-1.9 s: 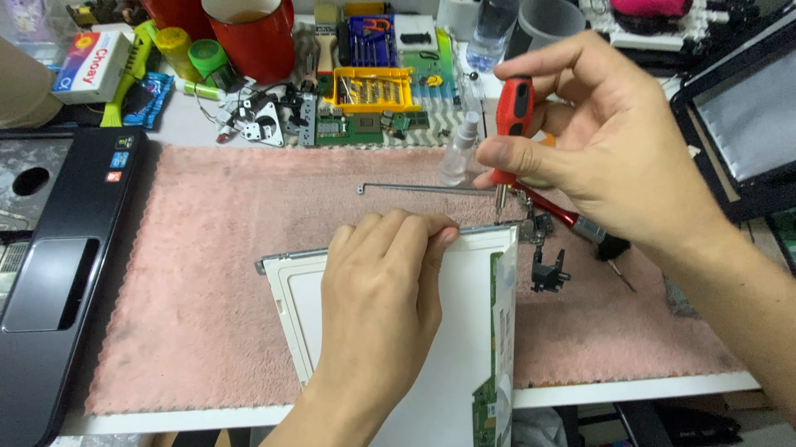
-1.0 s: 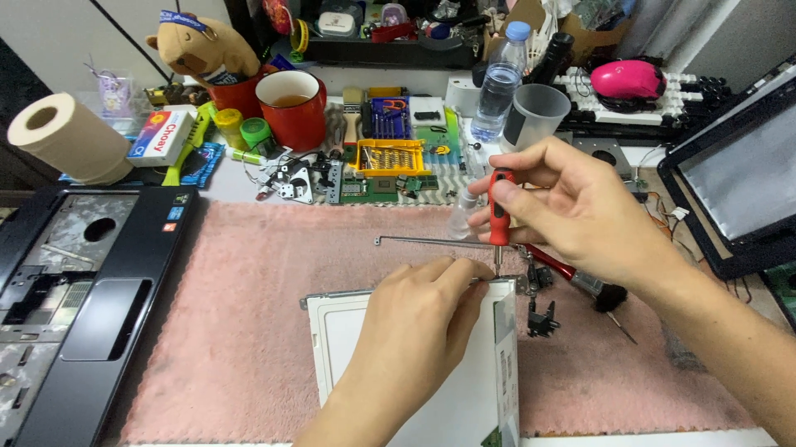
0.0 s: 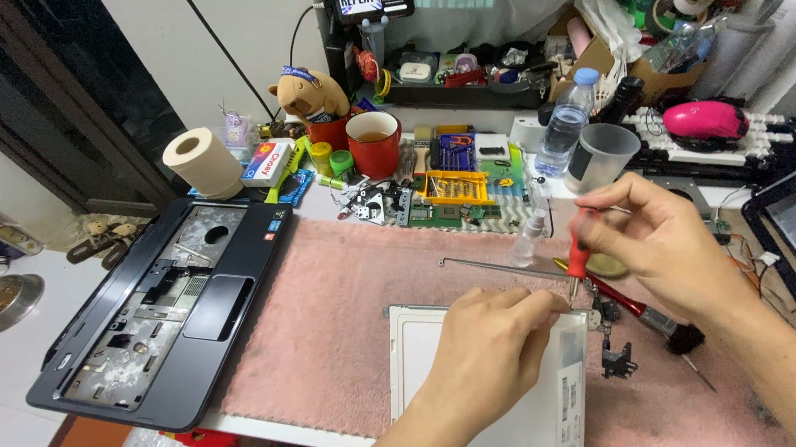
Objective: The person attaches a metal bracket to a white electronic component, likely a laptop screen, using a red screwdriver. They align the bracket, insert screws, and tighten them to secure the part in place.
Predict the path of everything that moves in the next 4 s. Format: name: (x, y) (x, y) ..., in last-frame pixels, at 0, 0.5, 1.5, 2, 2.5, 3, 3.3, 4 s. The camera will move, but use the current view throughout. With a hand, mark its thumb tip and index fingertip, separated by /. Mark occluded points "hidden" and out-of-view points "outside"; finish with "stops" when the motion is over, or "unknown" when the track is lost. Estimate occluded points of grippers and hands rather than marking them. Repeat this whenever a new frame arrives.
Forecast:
red screwdriver: (578, 252) (594, 260) (615, 266) (608, 263) (602, 248) (611, 248) (613, 246) (617, 280)
white laptop screen panel: (495, 391) (500, 411) (527, 407) (528, 391) (525, 388) (516, 384) (516, 382) (518, 396)
metal hinge bracket: (568, 310) (577, 320) (604, 324) (598, 311) (599, 311) (599, 314) (601, 318) (627, 332)
left hand: (541, 317)/(561, 315) (548, 330)/(564, 328) (584, 330)/(592, 326) (580, 319)/(590, 314) (580, 319)/(591, 313) (577, 321)/(586, 315) (581, 329)/(594, 317) (596, 344)/(608, 329)
right hand: (575, 230)/(585, 215) (579, 257)/(614, 224) (602, 266)/(594, 261) (612, 264)/(604, 271) (593, 269)/(550, 260) (589, 273)/(579, 269) (595, 284)/(599, 274) (571, 289)/(612, 295)

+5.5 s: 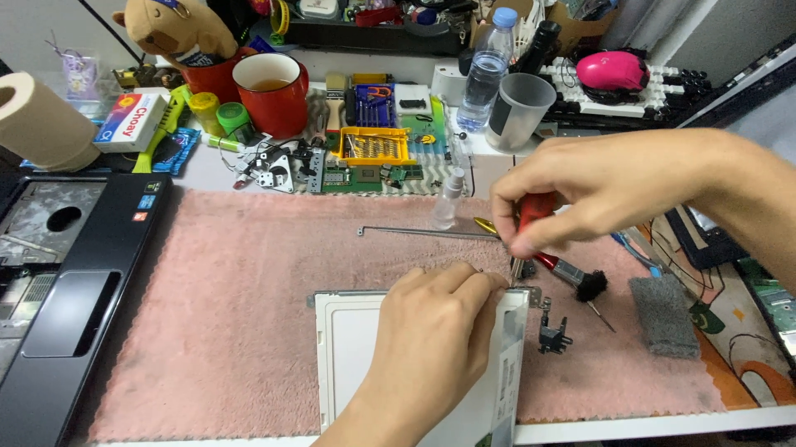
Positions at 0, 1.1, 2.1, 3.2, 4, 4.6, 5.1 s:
red screwdriver: (529, 226) (531, 227) (509, 269) (392, 238) (341, 242) (335, 247) (329, 248)
white laptop screen panel: (420, 385) (427, 379) (472, 317) (391, 373) (371, 368) (373, 365) (380, 369)
metal hinge bracket: (510, 288) (518, 291) (488, 270) (392, 282) (380, 281) (441, 278) (295, 283)
left hand: (490, 299)/(502, 288) (503, 294)/(503, 297) (466, 265)/(466, 273) (280, 301)/(298, 296) (272, 294)/(290, 298) stops
right hand: (511, 254)/(521, 251) (503, 259)/(534, 265) (501, 275)/(485, 269) (373, 257)/(360, 263) (322, 278)/(347, 271) (310, 280)/(351, 278) (303, 276)/(354, 261)

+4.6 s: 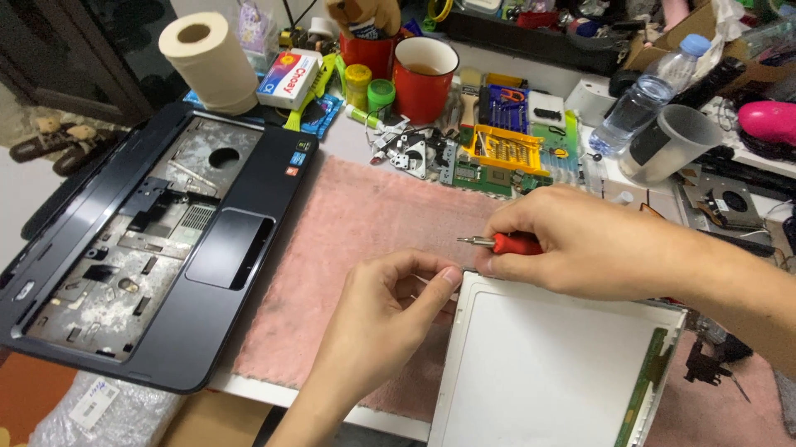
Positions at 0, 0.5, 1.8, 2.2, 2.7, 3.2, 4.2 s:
red screwdriver: (511, 243) (513, 243) (511, 190) (501, 198) (493, 202) (488, 205) (503, 205)
white laptop screen panel: (547, 372) (559, 379) (556, 378) (558, 380) stops
metal hinge bracket: (653, 303) (471, 270) (575, 286) (578, 287) stops
left hand: (457, 275)/(461, 282) (457, 276)/(462, 284) (456, 272)/(460, 279) (458, 273)/(462, 280) (456, 278)/(465, 274) (473, 284)/(478, 274) (473, 280)/(478, 275)
right hand: (475, 270)/(523, 278) (474, 265)/(544, 263) (499, 185)/(487, 147) (487, 198)/(470, 155) (503, 184)/(474, 136) (503, 174)/(470, 152) (515, 161)/(498, 163)

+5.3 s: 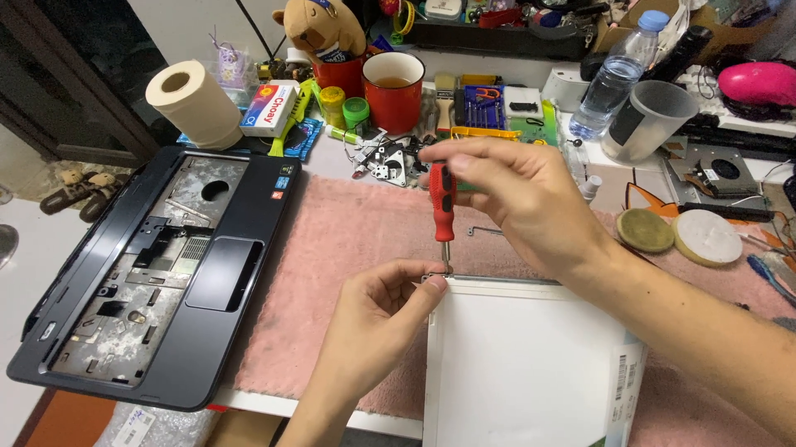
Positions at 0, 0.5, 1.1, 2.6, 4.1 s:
red screwdriver: (443, 207) (444, 207) (445, 210) outside hidden
white laptop screen panel: (529, 372) (530, 371) (530, 373) (506, 378) (622, 337)
metal hinge bracket: (535, 281) (532, 279) (530, 280) (560, 261) outside
left hand: (440, 280)/(449, 274) (441, 279)/(449, 272) (440, 280)/(449, 276) (467, 328)/(486, 337) (389, 298)/(431, 276)
right hand: (445, 172)/(433, 157) (450, 174)/(434, 157) (443, 175)/(430, 162) (625, 441)/(639, 424) outside/(762, 328)

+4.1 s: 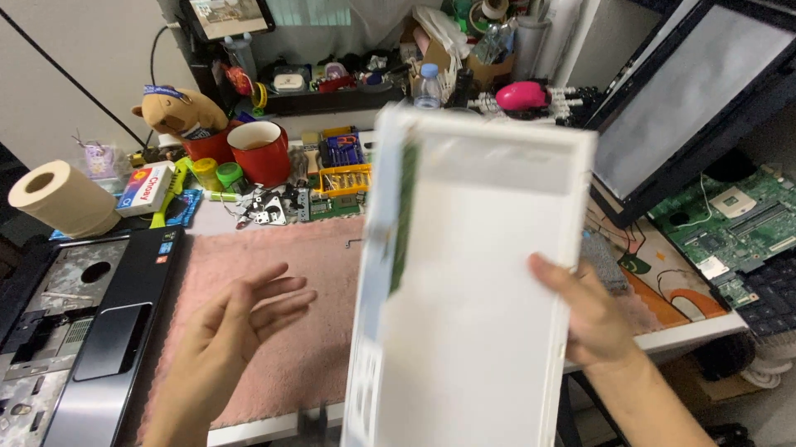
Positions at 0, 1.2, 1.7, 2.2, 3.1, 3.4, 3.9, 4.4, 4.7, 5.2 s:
red screwdriver: hidden hidden (415, 174) (410, 213) hidden hidden hidden (391, 194) (368, 203) (359, 208)
white laptop screen panel: (466, 286) (406, 304) (395, 300) stops
metal hinge bracket: (356, 241) (399, 230) (378, 143) (338, 233) (372, 272) (382, 284) (356, 232) (341, 240) (317, 242) (300, 243)
left hand: (250, 290)/(291, 272) (346, 302)/(356, 288) (307, 226)/(317, 213) (273, 259)/(292, 267) unknown
right hand: (532, 267)/(509, 238) (436, 230)/(442, 228) (379, 196)/(377, 186) (381, 228)/(394, 234) (437, 247)/(430, 243) (442, 257)/(439, 252) (463, 246)/(463, 246) (357, 233)/(354, 225) (337, 246)/(333, 236) (325, 247)/(320, 238)

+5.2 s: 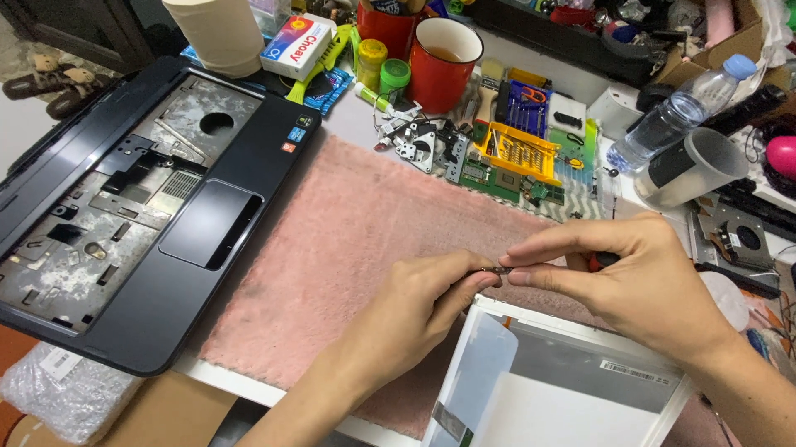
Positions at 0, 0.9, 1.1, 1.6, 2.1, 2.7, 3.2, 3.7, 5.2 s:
red screwdriver: (601, 261) (774, 272) (795, 299) hidden hidden hidden outside outside (790, 278)
metal hinge bracket: (500, 269) (558, 270) (564, 270) (570, 279) (574, 285) (575, 285) (579, 294) (556, 300) (554, 308)
left hand: (489, 279)/(490, 288) (474, 270)/(483, 282) (468, 267)/(479, 281) (460, 272)/(471, 286) (470, 284)/(479, 291) (483, 282)/(487, 292) (484, 276)/(486, 296) (456, 272)/(469, 288) (453, 276)/(468, 289)
right hand: (513, 278)/(509, 259) (686, 252)/(670, 247) (705, 284)/(688, 278) (691, 300)/(694, 263) (717, 291)/(687, 263) (716, 290)/(665, 261) (738, 331)/(775, 254) outside (760, 288)/(765, 224)

